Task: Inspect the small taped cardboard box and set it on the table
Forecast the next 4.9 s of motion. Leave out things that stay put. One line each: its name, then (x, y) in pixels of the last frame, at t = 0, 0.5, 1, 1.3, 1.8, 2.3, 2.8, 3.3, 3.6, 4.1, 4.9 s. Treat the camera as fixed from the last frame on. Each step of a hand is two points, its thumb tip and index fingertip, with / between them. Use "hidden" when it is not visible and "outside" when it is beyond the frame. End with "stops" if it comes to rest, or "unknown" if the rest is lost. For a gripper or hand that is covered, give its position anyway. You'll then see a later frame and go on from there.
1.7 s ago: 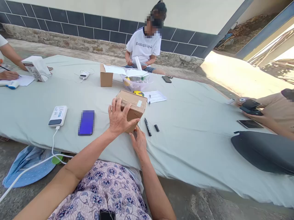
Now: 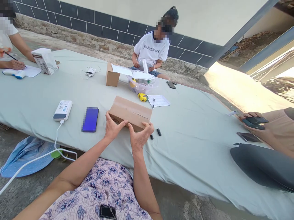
left hand: (127, 121)/(111, 110) (122, 118)/(111, 110) (115, 114)/(108, 107) (119, 116)/(105, 107) (117, 116)/(104, 107) (127, 123)/(122, 111) (130, 127)/(126, 115) (127, 125)/(124, 115) (121, 118)/(117, 111) (113, 112)/(112, 111) (109, 111)/(115, 113)
right hand: (130, 123)/(142, 123) (143, 128)/(147, 125) (142, 131)/(147, 126) (140, 133)/(150, 124) (147, 126)/(150, 120) (140, 126)/(144, 128) (134, 126)/(141, 130) (140, 128)/(138, 130) (136, 129)/(136, 128) (140, 131)/(140, 127) (127, 137)/(138, 126)

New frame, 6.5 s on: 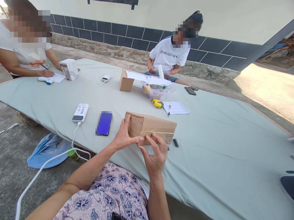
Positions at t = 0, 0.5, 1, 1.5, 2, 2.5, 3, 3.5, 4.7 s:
small taped cardboard box: (150, 128) (152, 129) (151, 130) (150, 130) (150, 134) (154, 146) (154, 138) (147, 137) (148, 136)
left hand: (142, 139)/(130, 115) (136, 133)/(133, 115) (129, 125)/(133, 119) (127, 121)/(132, 116) (126, 120)/(131, 119) (134, 121)/(131, 116) (152, 142)/(152, 131) (140, 131)/(142, 125) (133, 124)/(132, 129)
right hand: (140, 143)/(146, 136) (151, 143)/(156, 140) (167, 147)/(175, 143) (165, 148)/(171, 145) (170, 155)/(172, 147) (172, 153)/(186, 145) (161, 146)/(172, 144) (160, 147)/(162, 141) (163, 147)/(162, 140)

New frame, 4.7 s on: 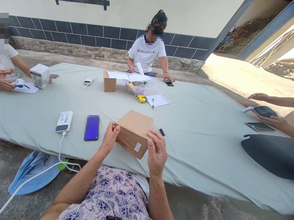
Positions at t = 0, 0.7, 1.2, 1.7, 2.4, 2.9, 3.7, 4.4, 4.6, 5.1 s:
small taped cardboard box: (134, 133) (129, 125) (134, 124) (136, 124) (139, 127) (137, 131) (132, 127) (135, 127) (136, 125) (140, 131)
left hand: (118, 124)/(118, 129) (109, 120)/(115, 121) (112, 122)/(118, 123) unknown
right hand: (149, 140)/(146, 134) (138, 140)/(140, 131) (140, 140)/(140, 131) (144, 140)/(145, 131) (148, 140)/(157, 131) (171, 140)/(166, 134) (151, 140)/(153, 129) (154, 151)/(157, 134) (153, 149)/(154, 137) (155, 168)/(162, 136)

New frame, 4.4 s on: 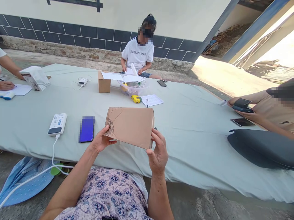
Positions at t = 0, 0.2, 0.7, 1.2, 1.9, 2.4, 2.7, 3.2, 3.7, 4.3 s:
small taped cardboard box: (130, 127) (130, 125) (135, 131) (138, 138) (132, 134) (137, 124) (133, 125) (130, 125) (127, 129) (136, 147)
left hand: (110, 126)/(113, 127) (109, 125)/(114, 129) (110, 127)/(118, 133) (113, 131)/(120, 136) (107, 125)/(116, 128) (109, 130)/(112, 120) (107, 124)/(113, 122) (108, 128)/(112, 125) (104, 130)/(110, 122) (104, 129)/(115, 128)
right hand: (148, 150)/(151, 132) (147, 147)/(148, 136) (149, 166)/(155, 134) (151, 178)/(156, 137) (148, 149)/(149, 135) (165, 138)/(162, 136) (153, 141)/(152, 137) (153, 141)/(153, 138) (147, 150)/(154, 138) (142, 182)/(154, 144)

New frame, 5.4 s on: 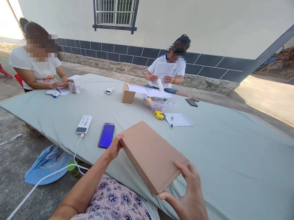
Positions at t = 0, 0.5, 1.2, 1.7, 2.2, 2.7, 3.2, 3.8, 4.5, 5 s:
small taped cardboard box: (153, 156) (152, 164) (154, 170) (155, 156) (156, 154) (150, 143) (150, 142) (152, 141) (150, 153) (151, 163)
left hand: (123, 133)/(129, 134) (124, 134)/(131, 137) (124, 135)/(132, 142) (123, 134)/(132, 140) (123, 135)/(132, 141) (123, 136)/(128, 132) (123, 136)/(129, 134) (122, 134)/(127, 135) (123, 134)/(129, 134) (124, 135)/(131, 139)
right hand: (159, 184)/(175, 162) (185, 179)/(179, 166) (189, 179)/(180, 170) (173, 177)/(192, 158) (167, 187)/(194, 158) (187, 172)/(193, 160) (172, 168)/(186, 156) (173, 172)/(182, 156) (164, 183)/(182, 157) (193, 178)/(189, 175)

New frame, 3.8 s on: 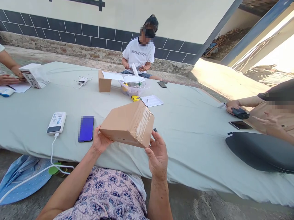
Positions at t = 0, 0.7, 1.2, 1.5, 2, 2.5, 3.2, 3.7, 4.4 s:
small taped cardboard box: (129, 124) (128, 136) (130, 143) (128, 144) (124, 122) (125, 120) (130, 124) (127, 133) (128, 131)
left hand: (101, 125)/(107, 125) (100, 124)/(108, 124) (102, 125)/(111, 127) (100, 124)/(109, 127) (97, 124)/(106, 123) (101, 127)/(104, 121) (110, 128)/(110, 121) (118, 133)/(109, 121) (120, 140)/(112, 123)
right hand: (147, 146)/(153, 131) (140, 157)/(154, 131) (161, 145)/(159, 144) (159, 146)/(156, 146) (146, 144)/(145, 137) (153, 144)/(153, 131) (145, 140)/(149, 131) (139, 139)/(151, 131) (136, 139)/(147, 128)

